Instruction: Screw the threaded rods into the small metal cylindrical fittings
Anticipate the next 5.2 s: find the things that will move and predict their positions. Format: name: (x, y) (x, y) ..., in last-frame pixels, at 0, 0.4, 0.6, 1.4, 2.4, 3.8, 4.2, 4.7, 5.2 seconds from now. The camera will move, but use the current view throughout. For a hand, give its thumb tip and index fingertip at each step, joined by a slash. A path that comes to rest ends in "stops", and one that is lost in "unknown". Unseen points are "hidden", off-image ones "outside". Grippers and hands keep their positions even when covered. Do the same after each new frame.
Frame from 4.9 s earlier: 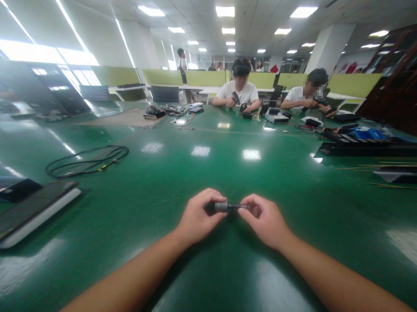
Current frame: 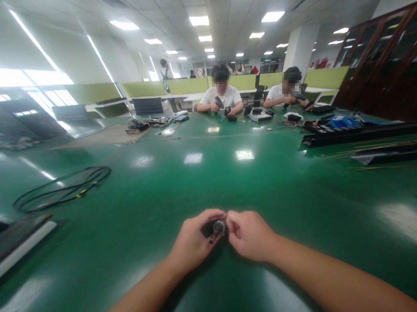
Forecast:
small metal cylindrical fitting with threaded rod: (218, 230) (219, 232) (223, 230) (222, 219) (221, 216) stops
left hand: (222, 232)/(226, 218) (223, 233)/(227, 226) (226, 235)/(231, 223) (222, 228)/(223, 208) (223, 222)/(225, 215) (220, 219)/(226, 215) stops
right hand: (233, 233)/(233, 234) (234, 235)/(233, 235) (233, 235)/(234, 234) (235, 225)/(229, 213) (235, 223)/(227, 213) (229, 223)/(225, 222) stops

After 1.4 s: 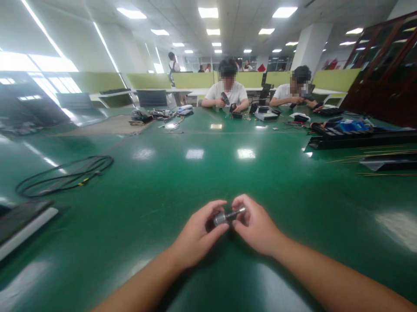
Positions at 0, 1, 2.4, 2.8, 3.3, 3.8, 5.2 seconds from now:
small metal cylindrical fitting with threaded rod: (225, 217) (225, 214) (224, 214) (224, 213) (224, 213) (223, 213) (220, 209)
left hand: (226, 225)/(227, 205) (226, 220)/(229, 212) (224, 216)/(229, 212) (223, 215)/(228, 211) (223, 216)/(228, 211) (223, 215)/(228, 210) (220, 212)/(223, 205)
right hand: (238, 223)/(233, 210) (238, 221)/(231, 211) (233, 220)/(228, 220) (233, 220)/(229, 220) (233, 220)/(229, 219) (233, 220)/(230, 219) (233, 215)/(233, 216)

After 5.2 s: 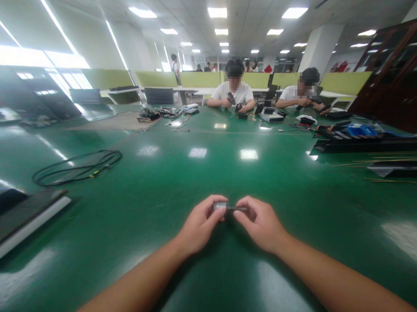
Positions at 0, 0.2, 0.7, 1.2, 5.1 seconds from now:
left hand: (225, 208)/(227, 203) (224, 208)/(226, 202) (223, 205)/(224, 200) (218, 200)/(220, 197) unknown
right hand: (237, 213)/(237, 213) (237, 212)/(237, 213) (238, 208)/(239, 211) (243, 202)/(242, 209) (227, 228)/(225, 230)

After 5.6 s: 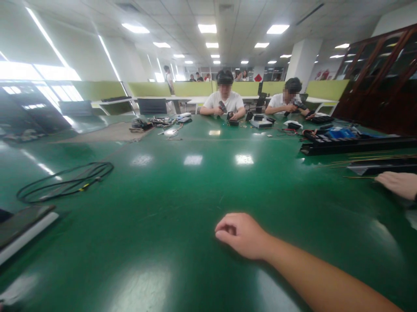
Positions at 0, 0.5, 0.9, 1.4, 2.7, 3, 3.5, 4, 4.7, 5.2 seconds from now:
small metal cylindrical fitting with threaded rod: hidden (146, 232) (214, 217) (220, 222) (223, 226) (223, 227) (224, 227) (223, 225) stops
right hand: (218, 235)/(216, 236) (223, 227)/(220, 229) (234, 222)/(232, 215) (240, 230)/(234, 212) (233, 231)/(227, 226) (231, 232)/(228, 227) (232, 233)/(229, 229) (233, 231)/(230, 229) stops

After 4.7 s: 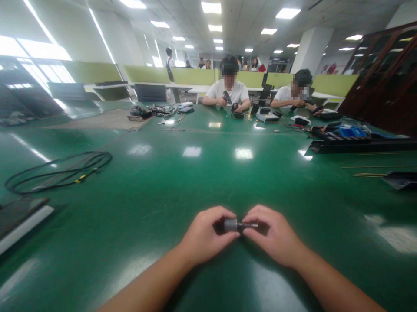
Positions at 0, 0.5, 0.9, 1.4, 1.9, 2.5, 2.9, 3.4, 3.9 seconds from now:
left hand: (237, 234)/(236, 222) (237, 231)/(236, 221) (236, 230)/(235, 219) (236, 230)/(235, 218) (236, 229)/(235, 217) (235, 227)/(234, 216) stops
right hand: (247, 230)/(243, 229) (247, 229)/(245, 228) (248, 226)/(246, 226) (249, 225)/(246, 225) (249, 225)/(247, 224) (250, 224)/(248, 224) (250, 223)/(248, 223) (252, 222)/(250, 222) (253, 221)/(251, 220)

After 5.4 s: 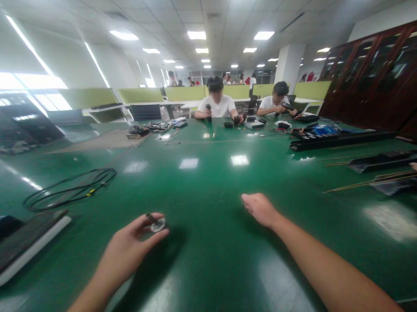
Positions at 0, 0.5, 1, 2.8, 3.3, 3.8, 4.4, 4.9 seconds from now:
small metal cylindrical fitting with threaded rod: (156, 224) (117, 245) (39, 288) (39, 288) (75, 264) (102, 247) (225, 215) (227, 218)
right hand: (242, 195)/(252, 209) (240, 199)/(250, 214) (236, 205)/(243, 217) (232, 224)/(232, 221) (233, 224)/(233, 221) (234, 225)/(233, 222) (236, 221)/(233, 218) (236, 221)/(235, 222)

